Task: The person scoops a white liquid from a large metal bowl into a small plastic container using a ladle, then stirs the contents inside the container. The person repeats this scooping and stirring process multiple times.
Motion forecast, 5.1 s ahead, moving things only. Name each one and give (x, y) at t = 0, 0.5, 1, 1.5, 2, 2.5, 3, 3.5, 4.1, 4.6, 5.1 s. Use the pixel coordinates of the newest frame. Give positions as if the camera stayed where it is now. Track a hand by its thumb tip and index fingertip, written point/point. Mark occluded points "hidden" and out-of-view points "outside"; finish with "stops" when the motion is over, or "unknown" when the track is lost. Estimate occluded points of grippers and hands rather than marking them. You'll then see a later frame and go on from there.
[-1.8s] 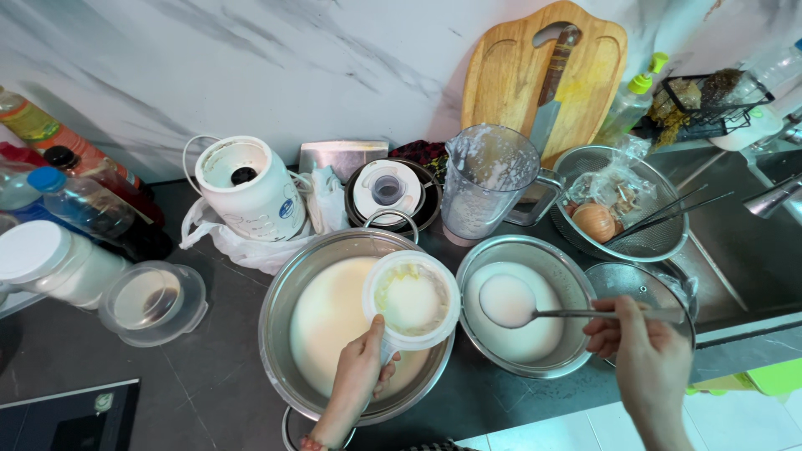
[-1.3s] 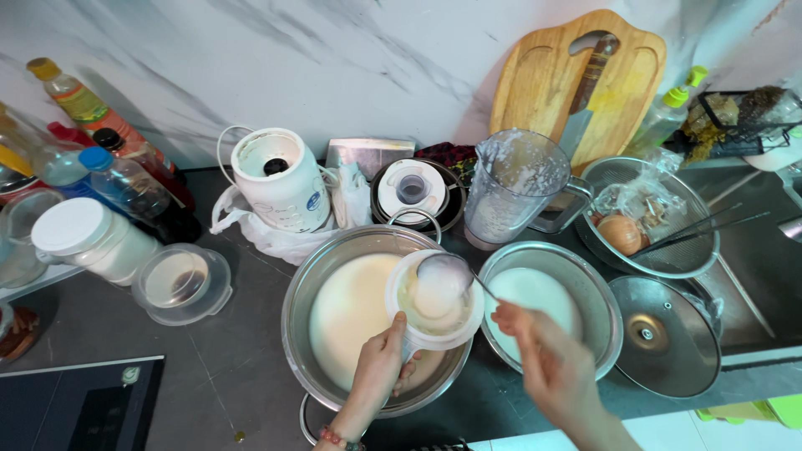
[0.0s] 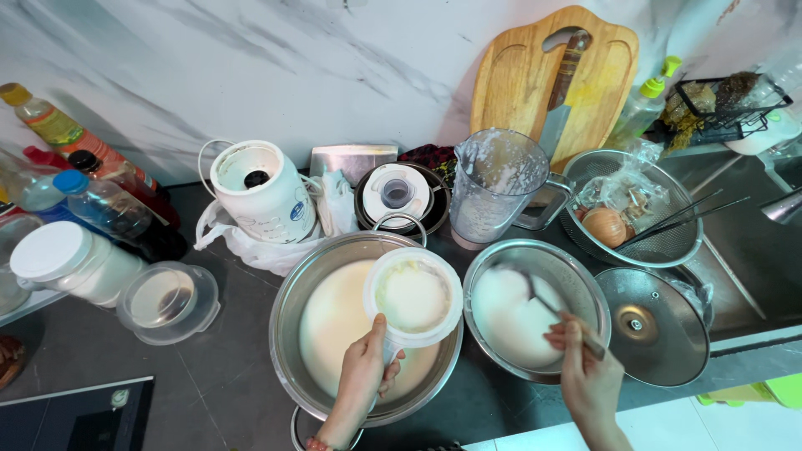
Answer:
white plastic strainer: (412, 298) (412, 301) (414, 302) (415, 303) (408, 299) (400, 298) (401, 305) (392, 299) (396, 296) stops
metal ladle: (541, 302) (559, 340) (558, 316) (468, 282) (438, 285) (419, 310) (426, 302) (415, 309) (413, 308) (418, 308) (421, 303)
left hand: (381, 313)/(398, 355) (381, 316)/(397, 359) (382, 316)/(399, 360) (383, 318)/(399, 362) (373, 317)/(393, 358) (370, 316)/(387, 357) (375, 324)/(386, 357) (365, 318)/(383, 355) (371, 319)/(386, 349) stops
right hand: (571, 323)/(557, 315) (624, 327)/(595, 336) (627, 297)/(596, 307) (520, 289)/(497, 285) (479, 358)/(465, 332) (450, 367)/(430, 340) (474, 350)/(455, 310) (460, 353)/(441, 320) (454, 351)/(436, 321) (461, 353)/(446, 326) (473, 351)/(455, 319)

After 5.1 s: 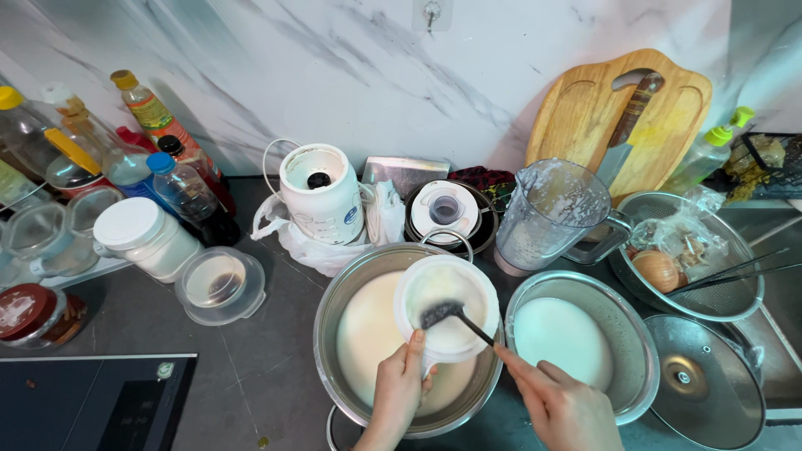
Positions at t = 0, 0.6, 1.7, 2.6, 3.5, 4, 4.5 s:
metal ladle: (469, 322) (483, 311) (480, 313) (475, 298) (474, 334) (469, 302) (468, 302)
right hand: (518, 377)/(502, 343) (533, 364)/(515, 333) (518, 354)/(502, 344) (518, 358)/(503, 320) (522, 398)/(504, 356) (511, 363)/(496, 326) (500, 364)/(471, 332)

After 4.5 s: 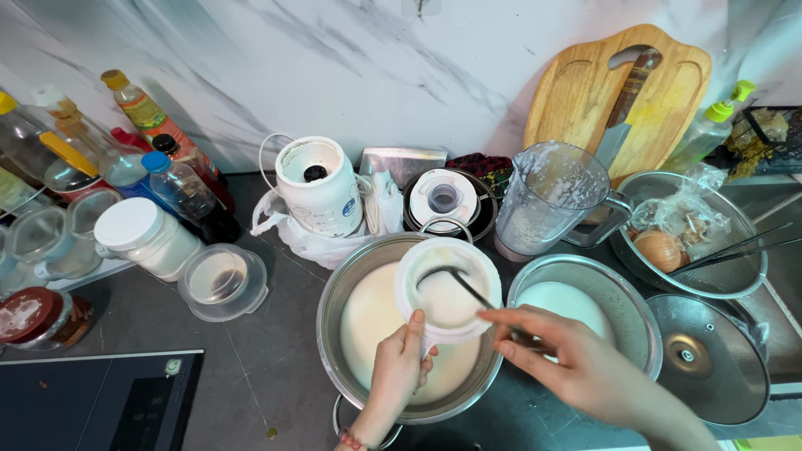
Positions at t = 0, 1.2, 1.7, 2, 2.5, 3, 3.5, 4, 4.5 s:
white plastic strainer: (447, 291) (449, 297) (441, 296) (432, 293) (436, 293) (446, 289) (433, 289) (434, 282) (441, 265)
metal ladle: (467, 287) (479, 300) (468, 298) (455, 311) (467, 301) (487, 304) (467, 278) (467, 297) (491, 272)
left hand: (418, 311)/(429, 347) (421, 318)/(434, 355) (414, 316)/(425, 347) (405, 313)/(418, 343) (411, 311)/(421, 343) (419, 309)/(430, 343) (406, 310)/(421, 348) (407, 297)/(415, 332) (405, 277)/(413, 322)
right hand: (500, 347)/(471, 317) (494, 340)/(483, 315) (494, 368)/(469, 334) (486, 377)/(462, 343) (487, 363)/(464, 338) (525, 311)/(501, 299) (500, 362)/(470, 333) (502, 307)/(473, 302) (541, 269)/(512, 269)

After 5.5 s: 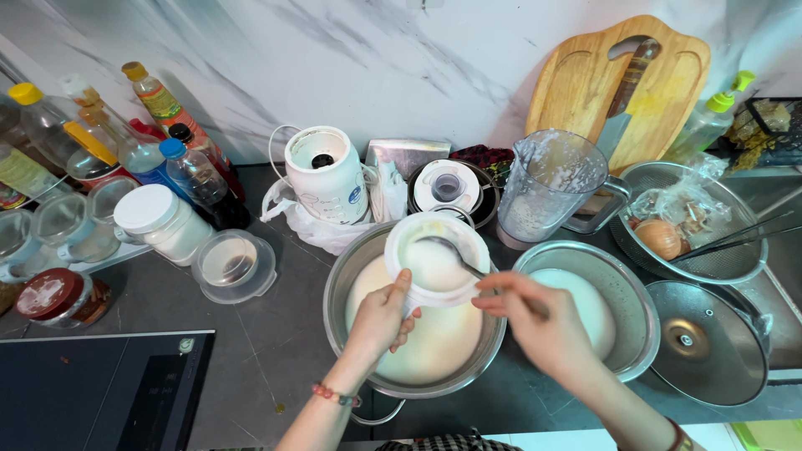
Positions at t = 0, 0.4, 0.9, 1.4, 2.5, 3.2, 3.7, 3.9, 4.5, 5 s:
white plastic strainer: (436, 259) (439, 258) (435, 263) (433, 259) (444, 269) (446, 273) (449, 270) (444, 271) (443, 272) (451, 272)
metal ladle: (471, 269) (484, 265) (486, 232) (466, 260) (493, 251) (477, 297) (487, 281) (488, 264) (474, 264) (488, 286)
left hand: (408, 270)/(416, 304) (409, 271)/(416, 304) (406, 273)/(413, 315) (406, 272)/(413, 307) (415, 283)/(423, 321) (420, 288)/(428, 319) (421, 284)/(431, 317) (416, 284)/(426, 322) (415, 287)/(423, 323) (422, 288)/(430, 322)
right hand: (509, 295)/(479, 290) (533, 255)/(512, 259) (535, 290)/(506, 275) (491, 317)/(468, 307) (540, 313)/(510, 301) (511, 298)/(487, 307) (542, 288)/(522, 286) (542, 296)/(514, 294) (494, 332)/(475, 320) (538, 293)/(523, 285)

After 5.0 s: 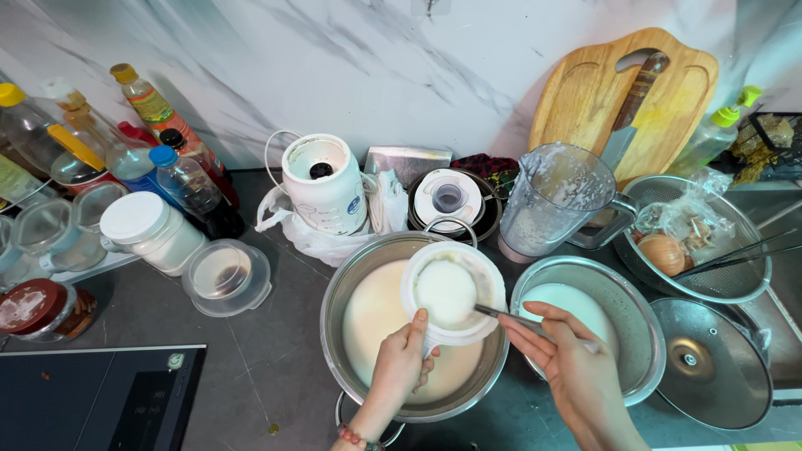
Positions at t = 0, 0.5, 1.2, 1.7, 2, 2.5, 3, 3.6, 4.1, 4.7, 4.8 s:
white plastic strainer: (452, 293) (448, 293) (446, 296) (442, 294) (447, 300) (456, 310) (442, 304) (445, 292) (438, 283) stops
metal ladle: (491, 312) (489, 291) (474, 302) (471, 313) (476, 316) (490, 321) (457, 313) (476, 285) (477, 288) (463, 303) (469, 282)
left hand: (422, 310)/(430, 346) (418, 309)/(426, 349) (418, 317)/(429, 353) (423, 318)/(429, 352) (429, 330)/(428, 347) (441, 334)/(438, 358) (429, 326)/(430, 344) (432, 318)/(434, 335) (428, 311)/(430, 325) (424, 313)/(426, 334) (423, 316)/(424, 337)
right hand: (543, 321)/(528, 312) (533, 353)/(504, 343) (495, 382)/(468, 359) (495, 380)/(468, 364) (496, 377)/(481, 342) (527, 362)/(503, 340) (489, 361)/(474, 327) (504, 335)/(494, 300) (508, 338)/(495, 303) (499, 346)/(478, 316) (506, 339)/(489, 298)

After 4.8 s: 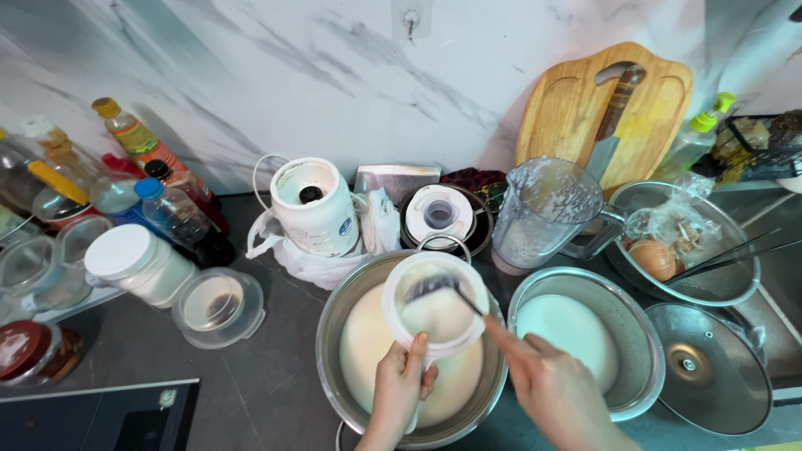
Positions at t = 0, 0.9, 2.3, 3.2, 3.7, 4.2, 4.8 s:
metal ladle: (466, 298) (466, 321) (464, 298) (475, 327) (467, 303) (473, 312) (478, 331)
left hand: (422, 335)/(424, 356) (426, 339)/(426, 357) (425, 333)/(433, 347) (429, 334)/(431, 351) (432, 335)/(437, 352) (431, 331)/(433, 350) (438, 338)/(440, 358)
right hand: (506, 355)/(488, 314) (498, 360)/(482, 339) (509, 359)/(489, 318) (518, 381)/(498, 342) (513, 358)/(489, 321) (502, 349)/(489, 328) (525, 391)/(499, 347)

